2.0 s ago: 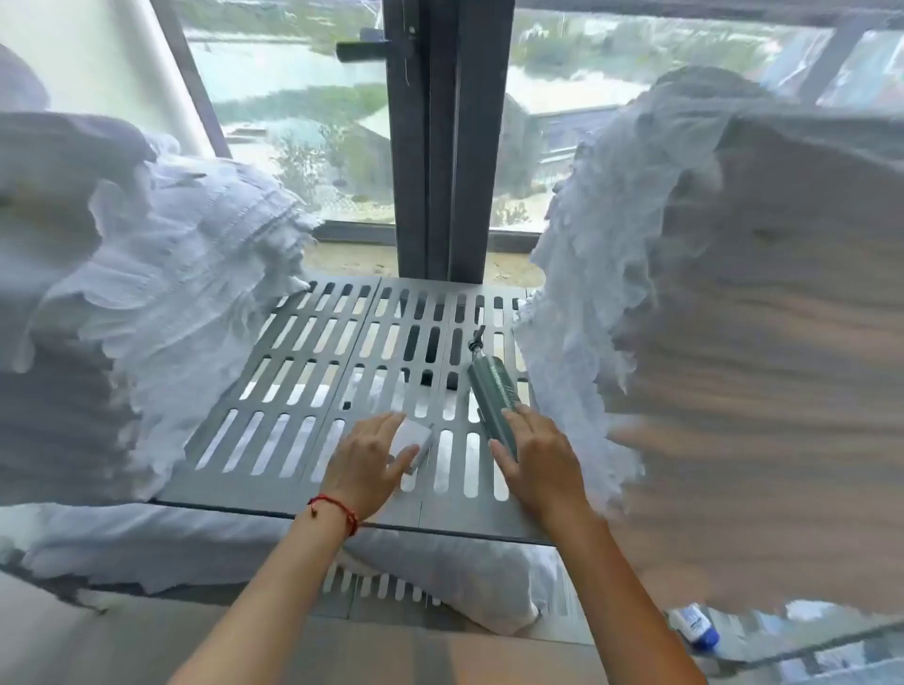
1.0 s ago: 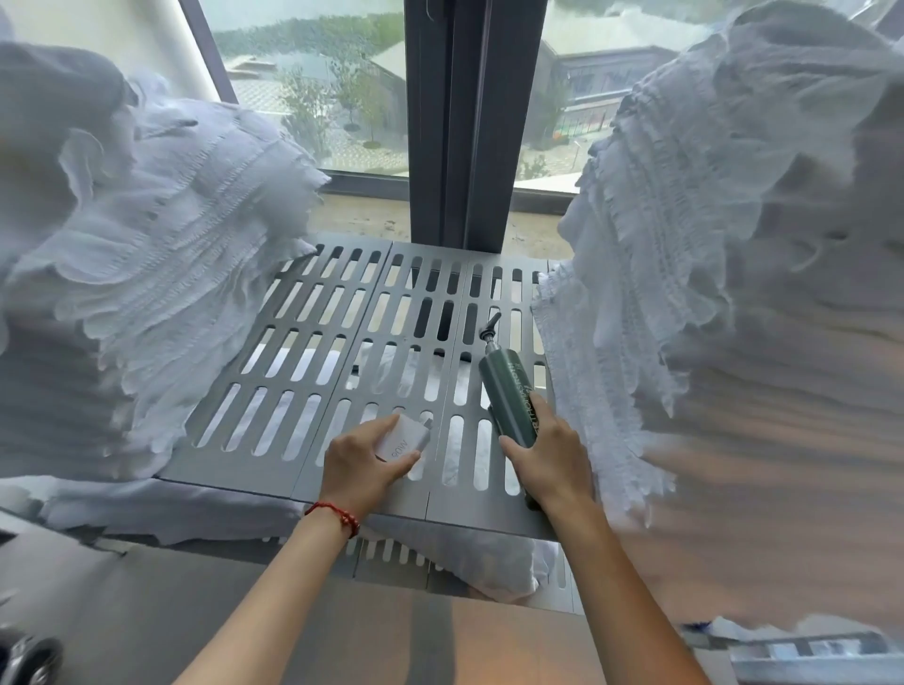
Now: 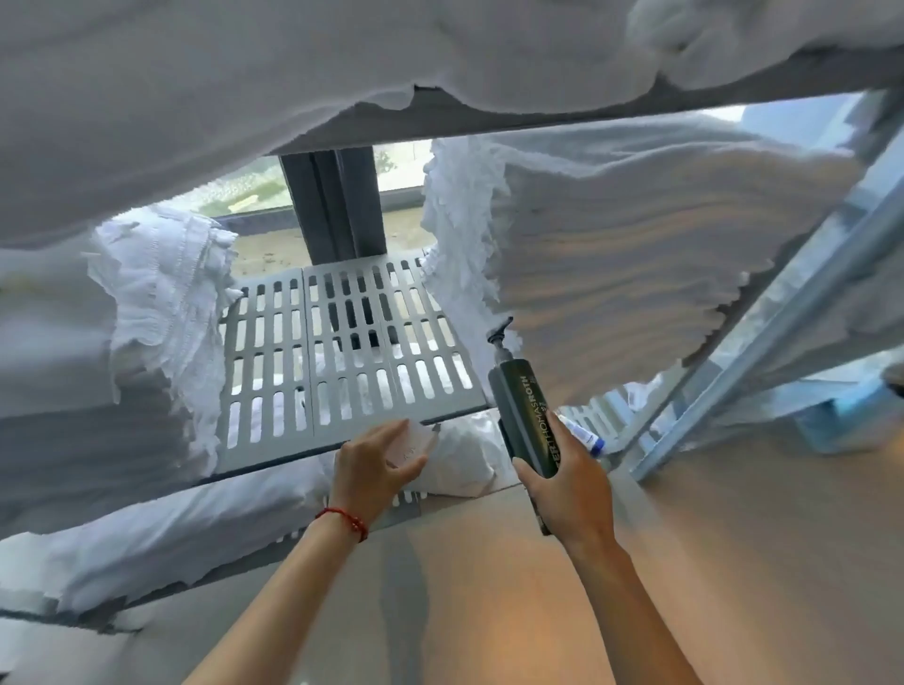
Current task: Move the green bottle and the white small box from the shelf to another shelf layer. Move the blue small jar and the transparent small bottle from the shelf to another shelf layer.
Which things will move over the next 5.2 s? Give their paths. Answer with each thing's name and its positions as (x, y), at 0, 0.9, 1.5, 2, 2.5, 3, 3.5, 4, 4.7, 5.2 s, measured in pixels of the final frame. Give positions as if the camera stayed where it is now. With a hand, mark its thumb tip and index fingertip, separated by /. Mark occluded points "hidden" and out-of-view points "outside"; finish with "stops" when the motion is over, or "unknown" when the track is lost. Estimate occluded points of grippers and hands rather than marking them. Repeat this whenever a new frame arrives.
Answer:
small white charger box: (410, 443) outside hidden hidden hidden hidden hidden hidden hidden hidden
left hand: (432, 456)/(407, 419) outside unknown

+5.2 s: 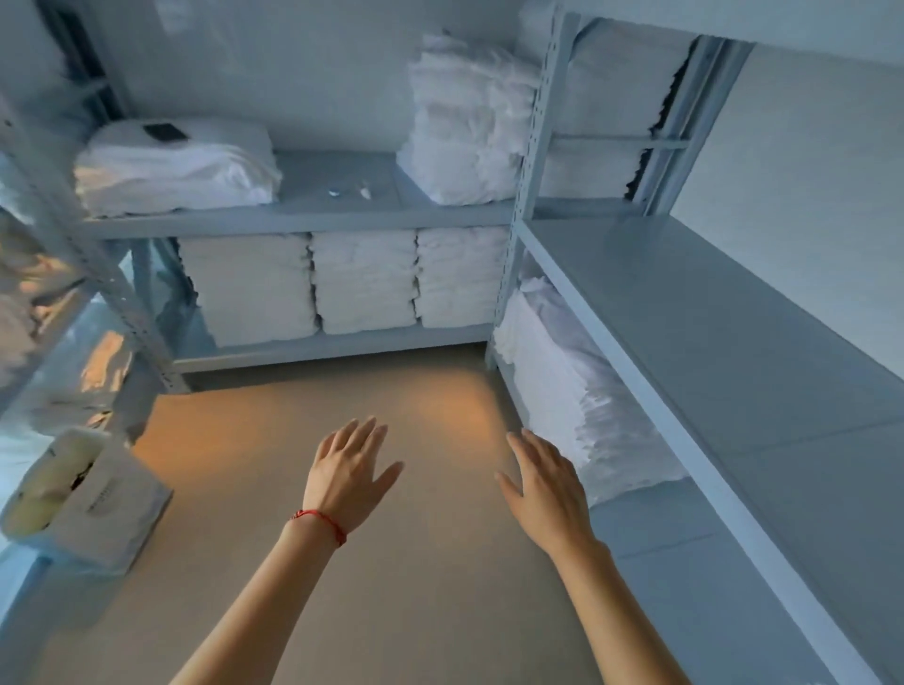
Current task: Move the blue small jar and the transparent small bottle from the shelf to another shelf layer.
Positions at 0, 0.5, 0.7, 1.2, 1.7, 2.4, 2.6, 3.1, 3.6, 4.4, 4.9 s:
small blue jar: (333, 192) (333, 192) (333, 192) (333, 192) (333, 192) (333, 192) (334, 192) (335, 178) (370, 164) (478, 224) (558, 353)
small clear bottle with white cap: (364, 191) (364, 191) (364, 191) (364, 191) (364, 191) (364, 191) (359, 190) (368, 177) (413, 169) (495, 254) (553, 428)
left hand: (401, 459)/(378, 441) (368, 318)/(347, 316) (353, 278)/(334, 277) (325, 195)/(312, 199) (342, 169)/(331, 173) (339, 191)/(331, 182) (338, 195)/(333, 187) (340, 182)/(334, 174) (373, 170)/(371, 160) (478, 234)/(491, 226) (557, 374)/(582, 368)
right hand: (497, 483)/(512, 442) (434, 320)/(438, 295) (412, 277)/(417, 258) (374, 201)/(382, 189) (380, 176)/(385, 167) (358, 181)/(362, 174) (355, 186)/(358, 177) (364, 176)/(366, 167) (404, 164)/(413, 155) (489, 244)/(511, 241) (542, 417)/(576, 428)

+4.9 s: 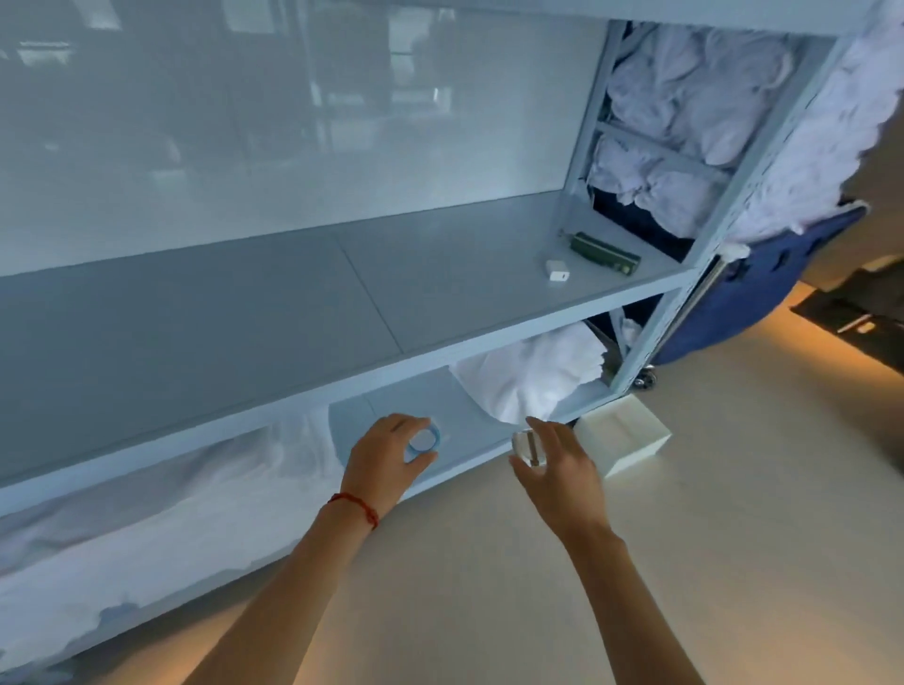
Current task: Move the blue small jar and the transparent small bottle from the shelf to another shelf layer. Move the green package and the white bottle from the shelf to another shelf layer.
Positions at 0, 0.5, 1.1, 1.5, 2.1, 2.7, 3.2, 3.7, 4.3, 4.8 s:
small blue jar: (422, 439) (516, 308) (552, 256) (544, 250) (533, 251) (550, 234) hidden hidden hidden hidden
small clear bottle with white cap: (528, 448) (595, 333) (624, 270) (604, 258) (585, 256) (597, 245) hidden hidden hidden hidden
left hand: (434, 447)/(426, 417) (517, 323)/(517, 303) (549, 273)/(547, 257) (540, 267)/(537, 255) (532, 268)/(521, 252) (629, 262)/(613, 276) (814, 350)/(783, 361) outside outside outside
right hand: (511, 461)/(525, 424) (585, 336)/(598, 315) (616, 275)/(623, 262) (594, 261)/(600, 252) (578, 262)/(585, 249) (684, 311)/(698, 309) (896, 416)/outside outside outside outside

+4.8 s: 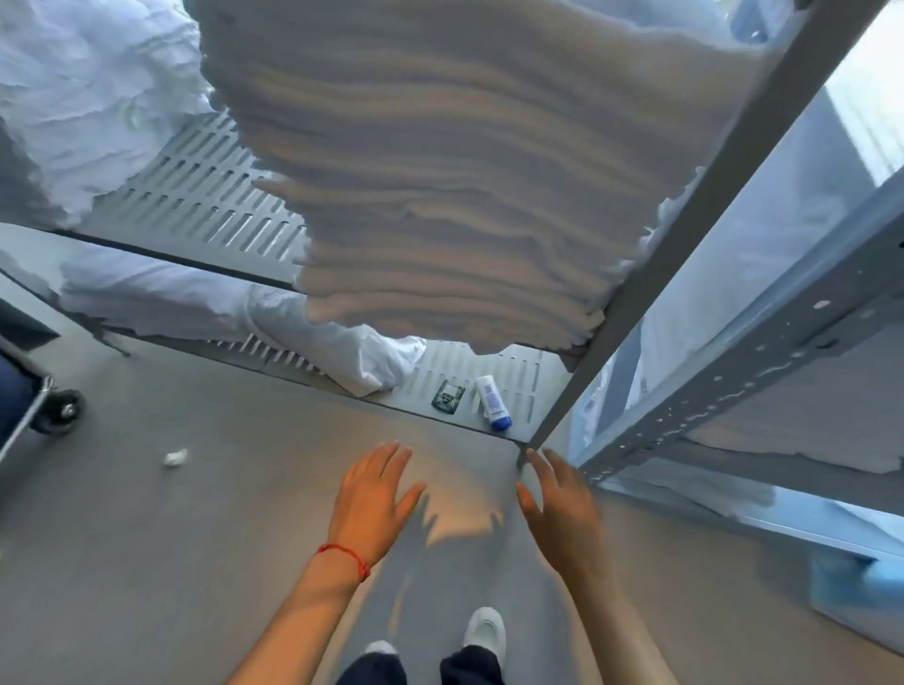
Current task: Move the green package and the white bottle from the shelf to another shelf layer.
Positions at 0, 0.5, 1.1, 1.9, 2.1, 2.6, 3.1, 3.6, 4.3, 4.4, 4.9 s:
dark green packet: (448, 397) (448, 397) (448, 397) (445, 399) (440, 403) (421, 425) (414, 456) (457, 500) outside outside hidden
white bottle with blue cap: (493, 403) (493, 403) (493, 403) (485, 402) (483, 406) (477, 425) (501, 456) (590, 571) outside outside hidden
left hand: (421, 465)/(406, 468) (442, 414)/(432, 406) (451, 395)/(443, 381) (445, 401)/(440, 380) (440, 405)/(438, 384) (420, 429)/(419, 403) (409, 463)/(407, 425) (455, 500)/(469, 451) outside outside unknown
right hand: (515, 495)/(526, 462) (489, 432)/(498, 411) (482, 396)/(492, 383) (478, 404)/(488, 384) (475, 407)/(487, 387) (467, 429)/(481, 404) (487, 459)/(506, 422) (572, 570)/(619, 532) outside unknown

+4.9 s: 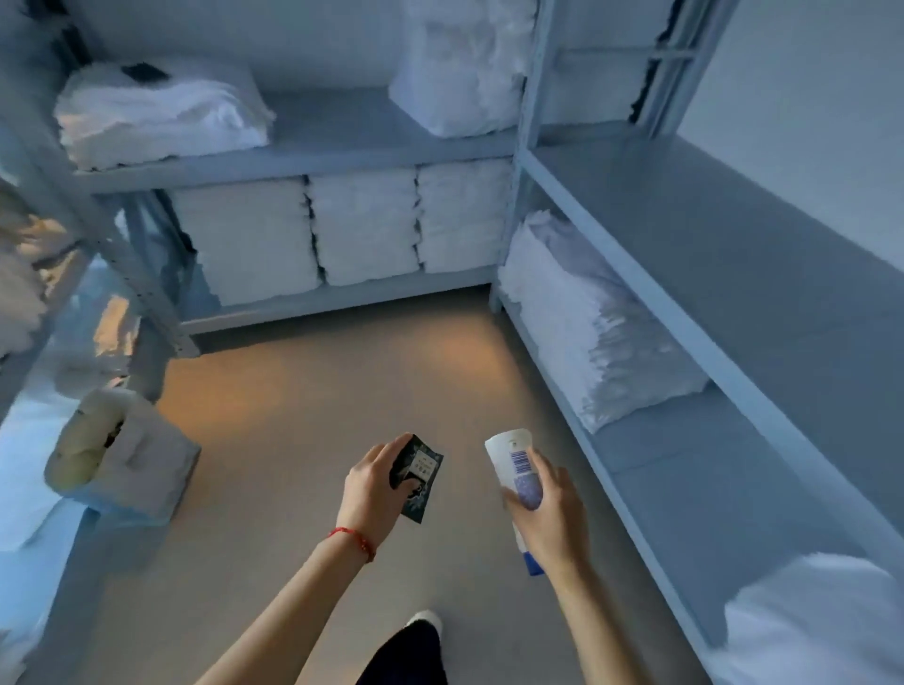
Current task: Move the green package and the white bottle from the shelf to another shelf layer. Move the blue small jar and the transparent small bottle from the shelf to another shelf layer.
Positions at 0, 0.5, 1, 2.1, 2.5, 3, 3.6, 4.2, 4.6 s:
dark green packet: (417, 476) (613, 423) (842, 484) outside stops
white bottle with blue cap: (520, 487) (703, 489) outside outside outside stops
left hand: (409, 479)/(409, 433) (608, 420)/(629, 390) (843, 480)/(871, 449) outside outside/(880, 445) (701, 396)/(662, 399) (388, 292)/(371, 305) (222, 275)/(196, 274) (89, 283)/(65, 310)
right hand: (503, 490)/(528, 448) (689, 474)/(739, 460) outside outside outside (779, 432)/(780, 430) (450, 277)/(456, 275) (257, 231)/(250, 219) (127, 239)/(108, 227)

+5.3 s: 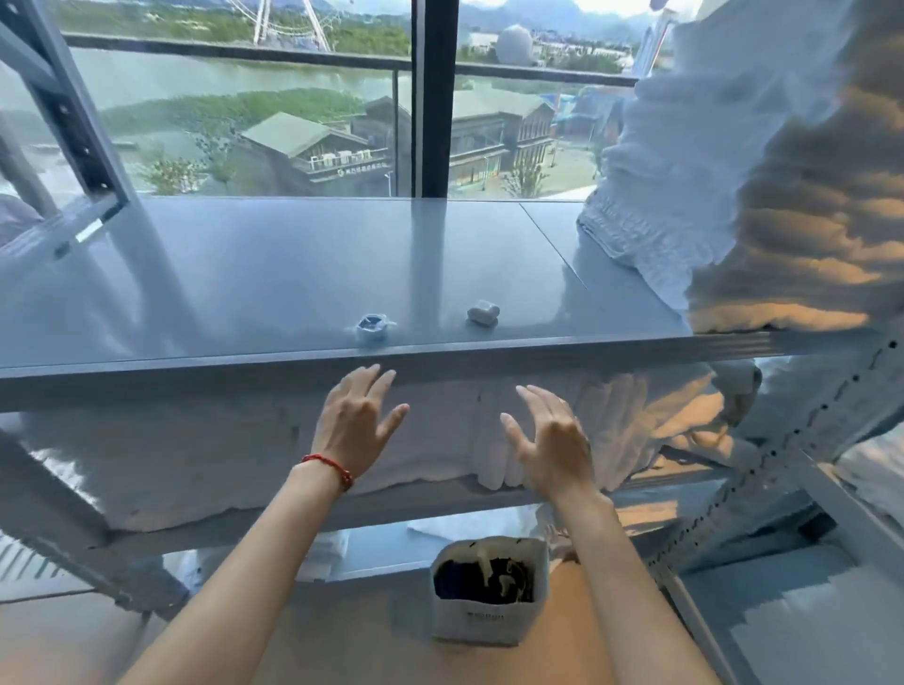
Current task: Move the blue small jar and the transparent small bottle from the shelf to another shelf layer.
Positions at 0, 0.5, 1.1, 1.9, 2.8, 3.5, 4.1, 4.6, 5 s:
small blue jar: (373, 328) (373, 328) (365, 318) (87, 632) hidden hidden hidden hidden hidden
small translucent white container: (483, 314) (483, 314) (458, 306) (228, 460) hidden hidden hidden hidden hidden
left hand: (403, 403)/(385, 381) (388, 324)/(371, 307) (371, 325)/(362, 304) (128, 622)/(75, 606) unknown
right hand: (507, 416)/(522, 388) (482, 306)/(486, 287) (447, 305)/(453, 289) (209, 476)/(189, 446) unknown

